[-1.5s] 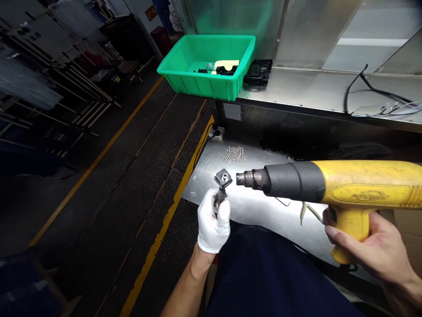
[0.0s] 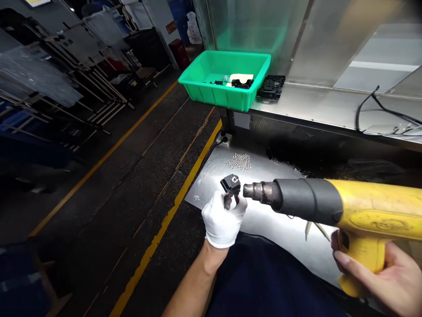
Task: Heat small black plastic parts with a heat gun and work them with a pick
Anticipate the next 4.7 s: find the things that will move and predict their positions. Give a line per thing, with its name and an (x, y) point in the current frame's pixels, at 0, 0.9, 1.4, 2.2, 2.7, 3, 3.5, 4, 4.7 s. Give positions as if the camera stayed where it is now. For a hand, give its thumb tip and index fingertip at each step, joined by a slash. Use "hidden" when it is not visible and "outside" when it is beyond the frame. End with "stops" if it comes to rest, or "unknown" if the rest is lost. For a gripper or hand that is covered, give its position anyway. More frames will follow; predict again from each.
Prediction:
yellow and black heat gun: (349, 208) (340, 209) (342, 204) (340, 207) (334, 210) (333, 212) (336, 211) (336, 211) (254, 181)
small black plastic part with metal insert: (231, 183) (232, 187) (234, 185) (235, 185) (235, 185) (235, 185) (236, 185) (236, 186) (192, 191)
pliers with red and black handles: (229, 201) (231, 202) (234, 200) (234, 200) (234, 202) (234, 202) (235, 202) (235, 202) (201, 212)
left hand: (239, 196)/(230, 205) (240, 198)/(233, 199) (241, 197)/(235, 200) (240, 199)/(235, 198) (238, 201)/(235, 199) (239, 202)/(234, 200) (240, 201)/(235, 201) (240, 201)/(235, 200) (205, 207)/(208, 210)
right hand: (333, 249)/(341, 243) (330, 247)/(340, 242) (331, 247)/(339, 237) (332, 248)/(340, 241) (330, 249)/(339, 240) (331, 249)/(339, 240) (331, 250)/(339, 238) (331, 248)/(339, 240) (257, 197)/(257, 200)

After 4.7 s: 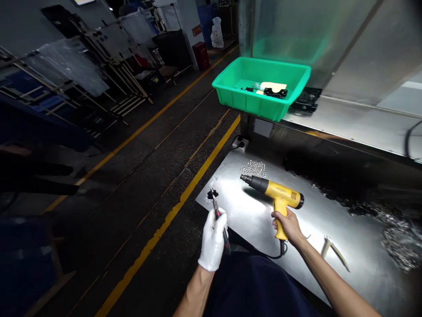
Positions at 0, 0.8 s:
yellow and black heat gun: (278, 194) (241, 182)
small black plastic part with metal insert: (212, 194) (239, 201)
pliers with red and black handles: (219, 217) (229, 217)
left hand: (224, 213)/(226, 215) (232, 219)/(239, 218)

